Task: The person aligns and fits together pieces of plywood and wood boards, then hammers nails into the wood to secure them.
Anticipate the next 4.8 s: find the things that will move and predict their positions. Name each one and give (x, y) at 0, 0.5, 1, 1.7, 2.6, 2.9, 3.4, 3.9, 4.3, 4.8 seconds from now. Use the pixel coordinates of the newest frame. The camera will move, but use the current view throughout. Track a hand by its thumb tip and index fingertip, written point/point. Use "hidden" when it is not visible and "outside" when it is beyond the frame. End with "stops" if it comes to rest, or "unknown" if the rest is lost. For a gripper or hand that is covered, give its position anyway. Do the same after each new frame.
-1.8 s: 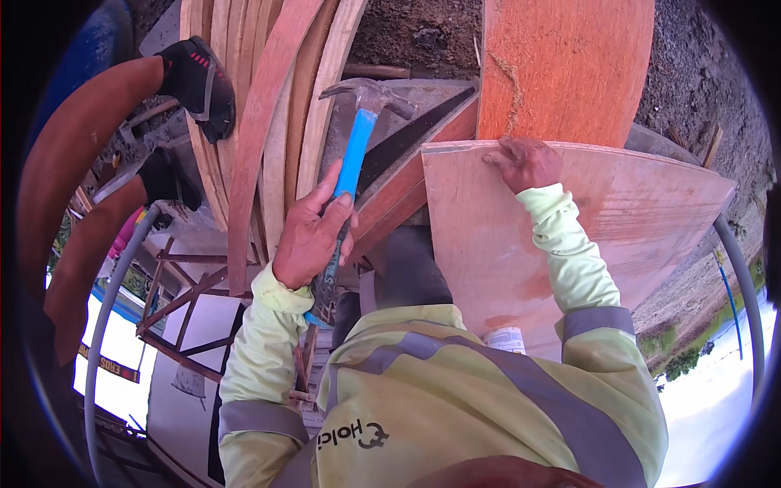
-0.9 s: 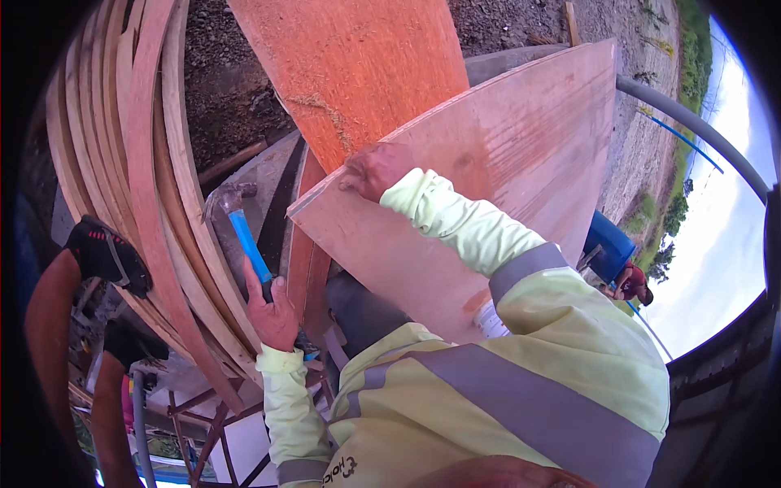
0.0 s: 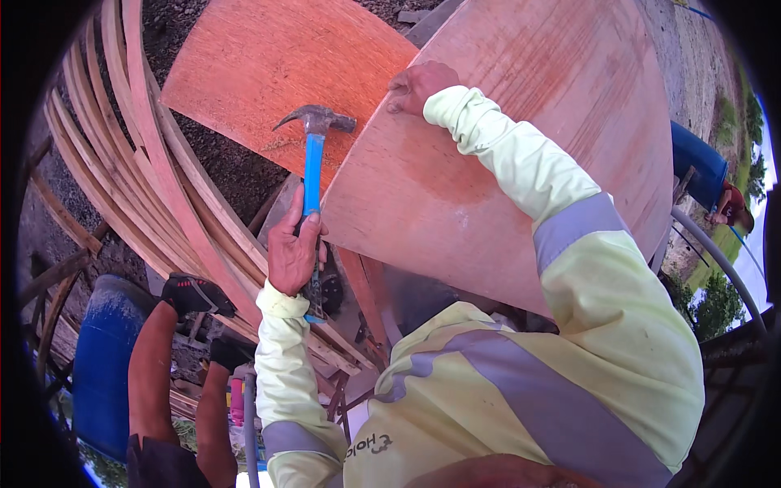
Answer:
claw hammer with blue handle: (312, 189) (306, 185) (336, 207) (362, 208) (363, 209) (371, 201) (355, 210) (346, 206) (349, 156) (335, 156)
small nail: hidden hidden hidden hidden hidden (437, 130) (418, 87) (399, 94) (403, 92) (398, 88)
left hand: (320, 216)/(308, 185) (314, 202)/(306, 172) (348, 250)/(339, 212) (365, 257)/(345, 218) (365, 259)/(348, 219) (368, 252)/(351, 216) (361, 253)/(347, 215) (352, 251)/(342, 211) (352, 196)/(352, 154) (346, 197)/(339, 154)
right hand: (394, 107)/(396, 85) (390, 108)/(391, 88) (394, 104)/(394, 90) (446, 148)/(441, 144) (441, 126)/(437, 126) (438, 113)/(431, 108) (414, 90)/(415, 81) (399, 95)/(399, 89) (399, 98)/(401, 91) (400, 100)/(401, 84)

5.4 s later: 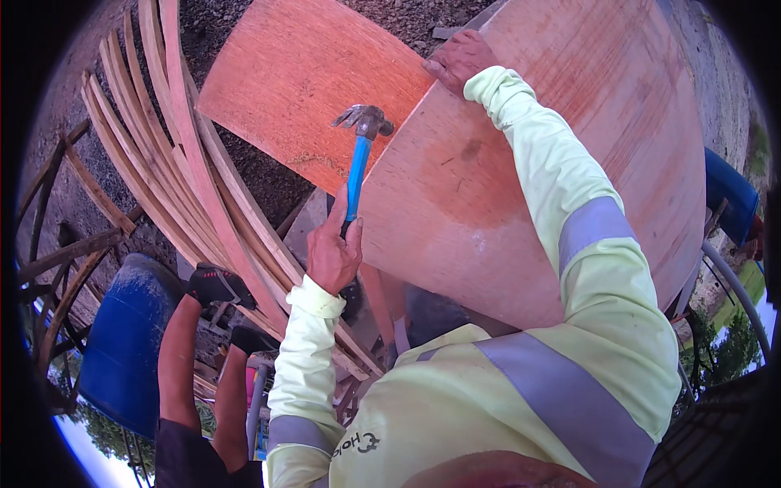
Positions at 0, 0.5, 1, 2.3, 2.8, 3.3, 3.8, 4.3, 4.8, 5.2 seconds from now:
claw hammer with blue handle: (355, 185) (302, 249) (356, 270) (348, 263) (348, 263) (335, 283) (358, 191) (350, 185) (346, 181) (373, 148)
large stained plywood sheet: (567, 140) (567, 140) (533, 156) (529, 156) (535, 145) (556, 162) stops
left hand: (357, 223)/(344, 182) (303, 263)/(307, 251) (362, 283)/(340, 273) (373, 221)/(355, 224) (350, 241)/(330, 231) (349, 288)/(342, 292) (364, 222)/(352, 213) (364, 200)/(353, 191) (356, 188)/(349, 180) (360, 179)/(349, 179)
right hand: (426, 63)/(442, 65) (432, 58)/(456, 59) (467, 47)/(480, 45) (448, 52)/(466, 53) (456, 48)/(474, 52) (438, 47)/(457, 55) (437, 50)/(450, 57) (437, 47)/(456, 58) stops

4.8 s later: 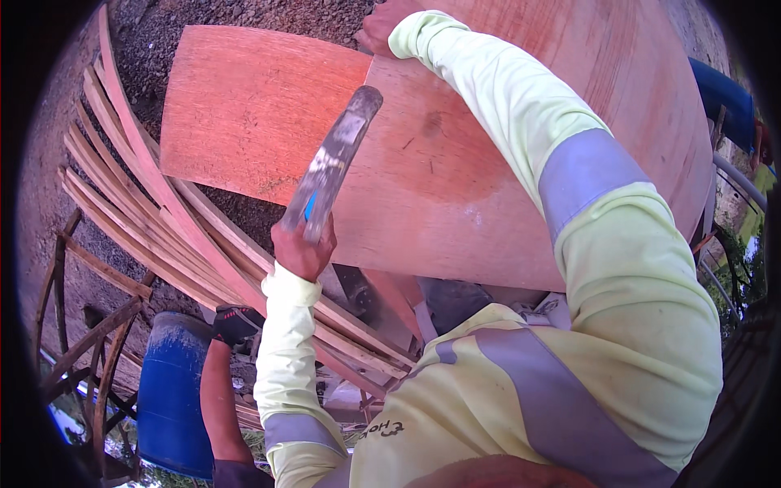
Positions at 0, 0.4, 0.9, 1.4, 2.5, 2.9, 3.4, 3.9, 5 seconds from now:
claw hammer with blue handle: (317, 195) (334, 154) (343, 166) (329, 332) (309, 275) (333, 283) (336, 271) (340, 269) (349, 313)
small nail: hidden hidden hidden (411, 146) (352, 189) (345, 198) (342, 200) (343, 192) hidden
left hand: (326, 200)/(316, 194) (329, 190)/(317, 193) (341, 198)/(327, 202) (343, 341)/(339, 344) (317, 284)/(324, 292) (351, 306)/(341, 303) (349, 296)/(341, 296) (349, 294)/(340, 293) (358, 319)/(347, 317)
right hand: (363, 30)/(388, 34) (362, 30)/(390, 34) (361, 35)/(388, 34) (416, 151)/(405, 136) (350, 190)/(344, 186) (350, 201)/(339, 196) (345, 200)/(333, 191) (348, 196)/(336, 185) (328, 144)/(330, 139)

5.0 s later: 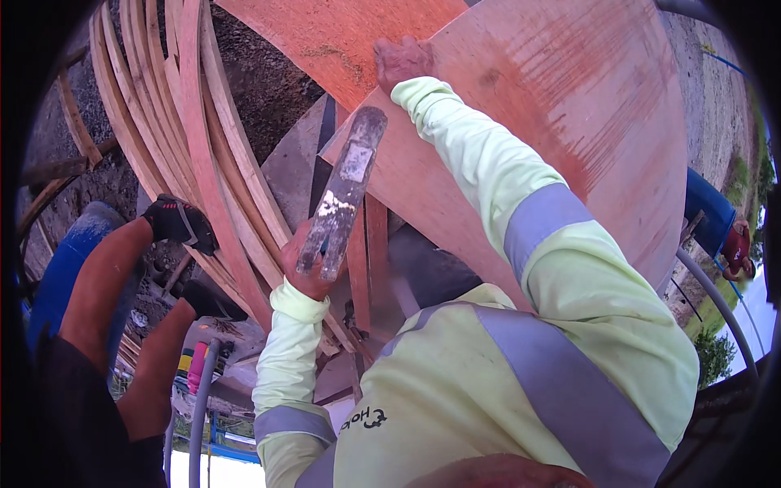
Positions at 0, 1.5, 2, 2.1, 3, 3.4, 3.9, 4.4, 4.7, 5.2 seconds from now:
claw hammer with blue handle: (331, 220) (316, 190) (316, 173) (321, 176) (328, 190) (364, 90) outside outside outside outside
small nail: hidden hidden hidden (487, 76) (495, 139) outside outside outside outside outside
left hand: (343, 225)/(332, 217) (323, 203)/(312, 203) (319, 198)/(309, 200) (328, 197)/(318, 200) (348, 211)/(336, 216) (391, 135)/(372, 134) (452, 38)/(429, 33) outside outside (488, 4)/outside
right hand: (379, 55)/(381, 53) (366, 59)/(364, 52) (427, 57)/(426, 40) (483, 87)/(485, 74) (491, 140)/(493, 136) outside outside outside outside outside

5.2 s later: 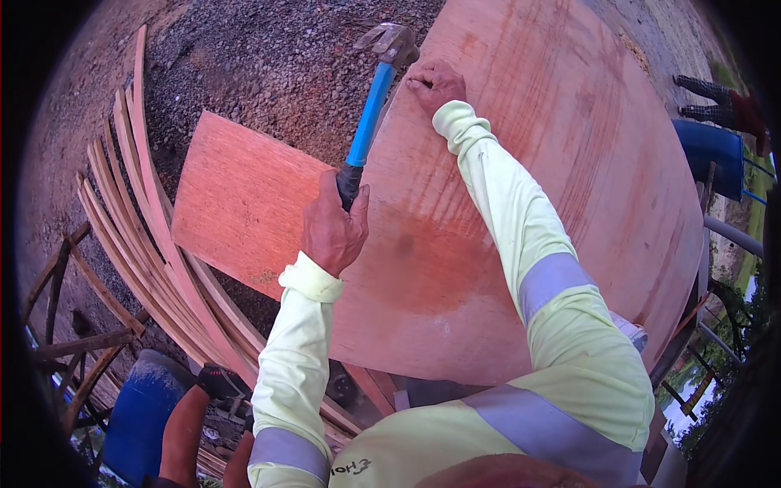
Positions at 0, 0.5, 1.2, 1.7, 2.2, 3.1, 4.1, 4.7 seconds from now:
claw hammer with blue handle: (367, 124) (369, 122) (330, 161) (343, 147) (355, 110) (334, 148) (358, 141) (349, 138)
left hand: (367, 188)/(348, 181) (362, 184)/(345, 173) (331, 202)/(332, 208) (332, 204)/(319, 184) (348, 167)/(335, 154) (344, 210)/(328, 199) (359, 199)/(342, 181) (363, 195)/(348, 196)
right hand: (408, 85)/(410, 79) (409, 82)/(410, 75) (407, 55)/(416, 57) (398, 50)/(418, 54) (403, 44)/(412, 49) (408, 85)/(406, 81) (401, 54)/(421, 59) (413, 50)/(424, 55)

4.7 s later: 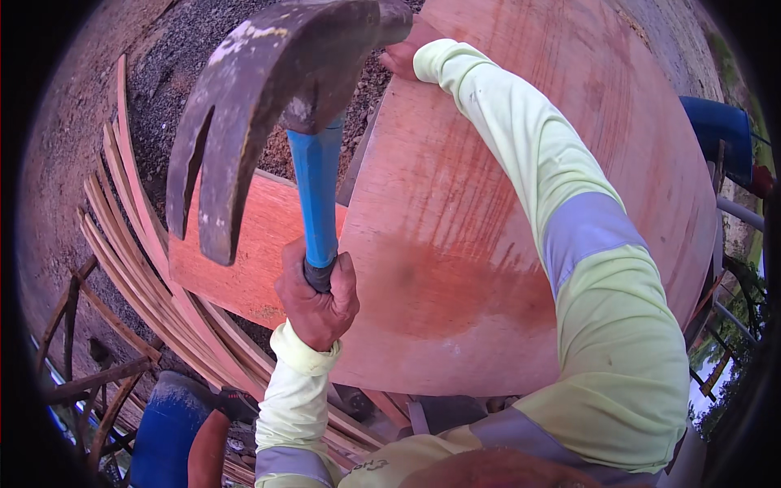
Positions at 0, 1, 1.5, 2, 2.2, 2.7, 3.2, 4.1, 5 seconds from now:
claw hammer with blue handle: (315, 183) (318, 161) (335, 141) (290, 177) (320, 134) (326, 126) (310, 145) (300, 313) (405, 338)
left hand: (339, 249)/(324, 249) (302, 207)/(289, 200) (317, 190)/(301, 185) (288, 215)/(276, 208) (293, 172)/(286, 161) (308, 174)/(295, 167) (303, 205)/(282, 205) (318, 361)/(305, 357) (413, 378)/(407, 371)
right hand: (386, 53)/(399, 56) (373, 55)/(394, 57) (389, 61)/(398, 60) (381, 54)/(395, 54) (371, 58)/(387, 57) (385, 57)/(397, 56) (379, 58)/(386, 57) (377, 46)/(383, 35) (447, 238)/(447, 220)

